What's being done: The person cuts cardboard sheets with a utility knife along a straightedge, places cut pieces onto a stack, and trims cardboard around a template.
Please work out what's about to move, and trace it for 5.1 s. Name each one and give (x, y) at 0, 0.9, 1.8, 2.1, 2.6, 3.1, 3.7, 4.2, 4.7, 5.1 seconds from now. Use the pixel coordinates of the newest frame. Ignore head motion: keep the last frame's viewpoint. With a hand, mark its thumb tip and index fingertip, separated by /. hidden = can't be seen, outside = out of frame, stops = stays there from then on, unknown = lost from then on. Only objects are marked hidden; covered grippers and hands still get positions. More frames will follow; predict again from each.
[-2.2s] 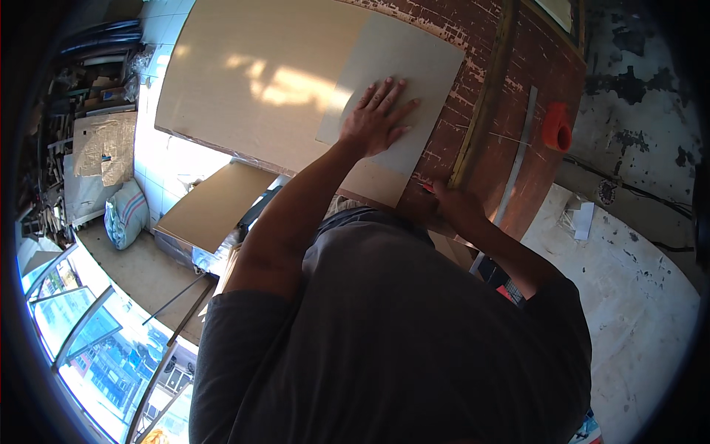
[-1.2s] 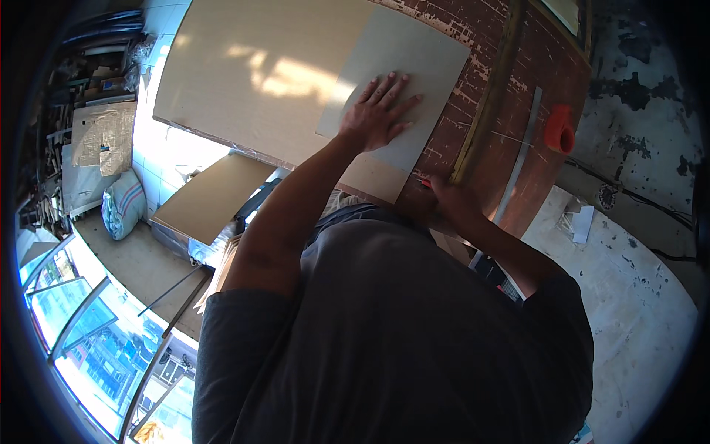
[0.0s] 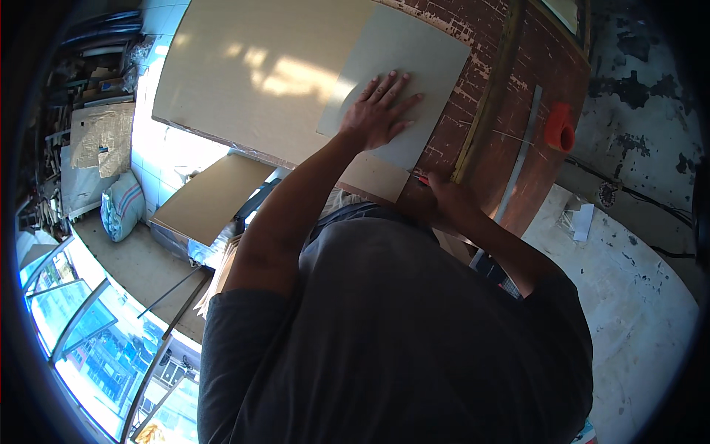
grey rectangular template board: (396, 83) (396, 83) (396, 83) (396, 83) (393, 76) (402, 85) (289, 50) (297, 49) (305, 55) (302, 55)
red utility knife: (423, 179) (422, 178) (431, 179) (444, 181) (436, 145) (457, 153) (341, 99) (353, 94) (373, 7) (360, 10)
right hand: (438, 192)/(437, 182) (434, 189)/(436, 181) (446, 191)/(445, 182) (451, 190)/(451, 183) (424, 146)/(440, 140) (441, 147)/(436, 152) (329, 101)/(336, 105) (343, 102)/(348, 101) (373, 11)/(379, 1) (363, 17)/(365, 0)

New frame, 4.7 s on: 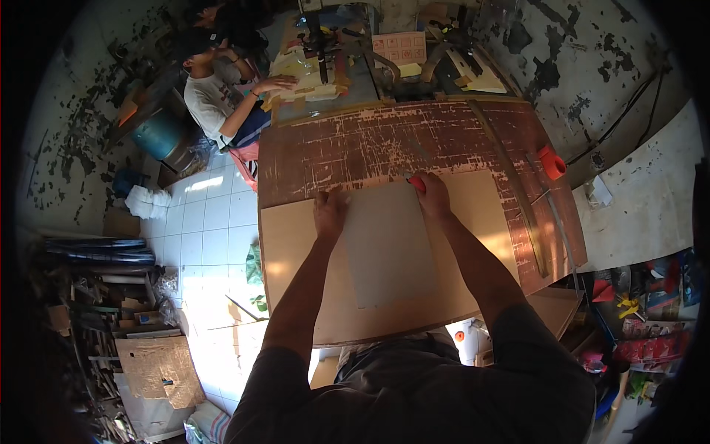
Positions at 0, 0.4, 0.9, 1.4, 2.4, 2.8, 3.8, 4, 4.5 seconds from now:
red utility knife: (416, 183) (405, 189) (405, 189) (403, 189) (395, 188) (403, 189) (400, 190) (398, 191) (401, 187)
left hand: (345, 203)/(337, 192) (345, 203)/(335, 194) (343, 201)/(333, 194) (342, 200)/(330, 193) (336, 201)/(328, 194) (342, 199)/(333, 194) (341, 200)/(331, 193) (341, 202)/(330, 194) (338, 200)/(321, 191)
right hand: (417, 186)/(416, 176) (409, 194)/(405, 181) (411, 193)/(408, 181) (410, 192)/(409, 179) (404, 194)/(402, 181) (412, 192)/(408, 180) (409, 194)/(406, 180) (407, 194)/(405, 182) (412, 186)/(414, 175)

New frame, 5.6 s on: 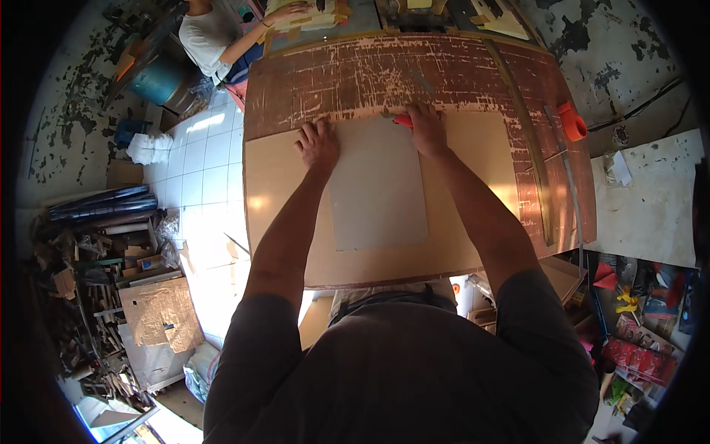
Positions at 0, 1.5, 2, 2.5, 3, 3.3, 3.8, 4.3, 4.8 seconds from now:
grey rectangular template board: (377, 183) (382, 177) (382, 177) (382, 177) (382, 177) (382, 177) (363, 178) (296, 193) (300, 195)
red utility knife: (402, 121) (408, 249) (410, 245) (407, 245) (429, 240) (446, 218) (419, 181) (345, 187) (321, 134)
left hand: (332, 130)/(321, 123) (399, 227)/(392, 185) (401, 228)/(393, 184) unknown
right hand: (412, 128)/(408, 112) (420, 257)/(420, 245) (428, 247)/(421, 238) (426, 248)/(423, 240) (443, 242)/(441, 236) (450, 223)/(450, 219) (412, 192)/(415, 185) (342, 192)/(344, 188) (328, 138)/(325, 125)

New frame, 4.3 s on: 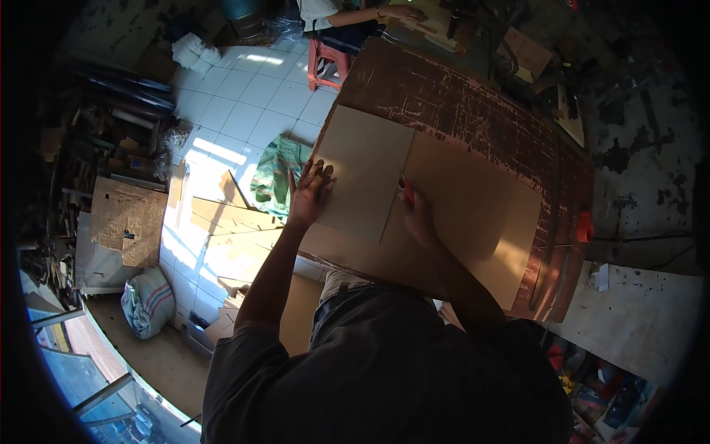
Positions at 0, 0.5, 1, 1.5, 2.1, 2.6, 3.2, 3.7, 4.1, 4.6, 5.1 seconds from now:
red utility knife: (407, 191) (406, 135) (403, 128) (403, 125) (405, 126) (404, 127) (407, 127) (406, 126) (407, 126) (405, 125) (401, 124)
left hand: (330, 183)/(329, 168) (352, 126)/(335, 105) (349, 118)/(339, 104) (349, 113)/(339, 101) (349, 111)/(339, 102) (347, 112)/(337, 104) stops
right hand: (403, 194)/(404, 191) (410, 141)/(414, 129) (405, 133)/(413, 126) (404, 129)/(413, 121) (404, 131)/(414, 123) (400, 128)/(413, 123) (407, 133)/(416, 125) stops

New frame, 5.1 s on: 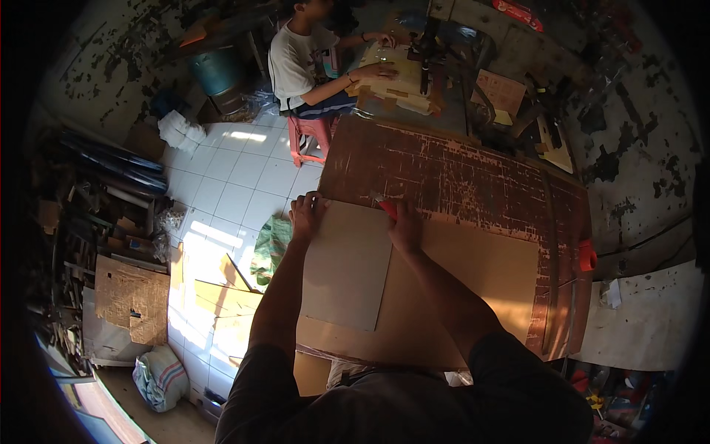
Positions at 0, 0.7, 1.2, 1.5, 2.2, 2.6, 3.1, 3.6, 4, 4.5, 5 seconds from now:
red utility knife: (387, 208) (385, 205) (385, 211) (397, 194) (376, 358) (314, 310) (310, 314) (315, 315) (362, 337) (417, 357) (455, 346)
left hand: (329, 204)/(319, 195) (334, 227)/(321, 205) (344, 309)/(323, 270) (346, 301)/(328, 270) (354, 270)/(345, 256) (355, 260)/(345, 248) (357, 259)/(346, 248) (355, 264)/(344, 252) (356, 267)/(349, 256) (354, 277)/(337, 263) (328, 275)/(295, 254)
right hand: (394, 216)/(399, 207) (394, 214)/(398, 206) (393, 217)/(399, 208) (398, 197)/(407, 194) (380, 357)/(376, 346) (330, 327)/(313, 309) (329, 328)/(306, 313) (337, 335)/(317, 313) (361, 320)/(356, 308) (419, 357)/(412, 342) (450, 347)/(451, 342)

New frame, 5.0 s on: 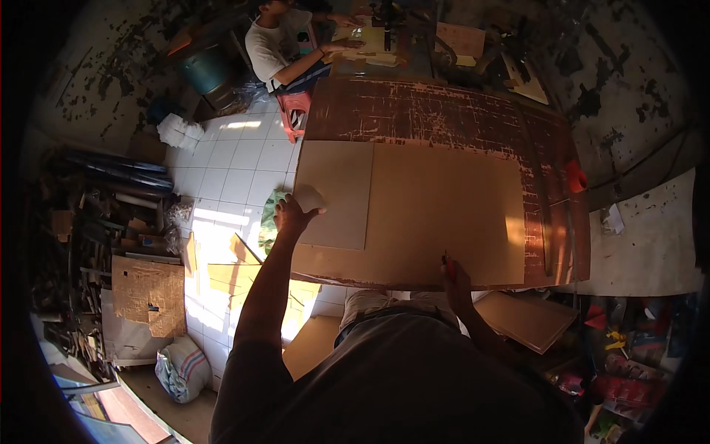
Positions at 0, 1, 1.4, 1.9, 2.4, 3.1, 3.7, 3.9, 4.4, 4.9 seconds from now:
grey rectangular template board: (334, 194) (329, 170) (361, 149) (423, 139) stops
red utility knife: (449, 268) (481, 263) (543, 233) (544, 235) (569, 224) (529, 230) (509, 257) (519, 255) stops
long brown straightedge: (541, 186) (541, 186) (541, 186) (543, 180) (551, 183) (450, 229) (446, 280) (455, 276) stops
left hand: (319, 213)/(288, 199) (286, 183)/(284, 187) (333, 172)/(330, 173) (400, 166)/(399, 164) (387, 268)/(374, 264) (402, 276)/(399, 276) (401, 287)/(382, 292) (414, 275)/(387, 273) (419, 279)/(399, 270) (420, 277)/(400, 267)
right hand: (444, 267)/(445, 264) (479, 261)/(479, 259) (534, 238)/(537, 242) (535, 249)/(552, 236) (554, 235)/(565, 223) (523, 242)/(524, 228) (508, 268)/(508, 256) (517, 264)/(515, 251) stops

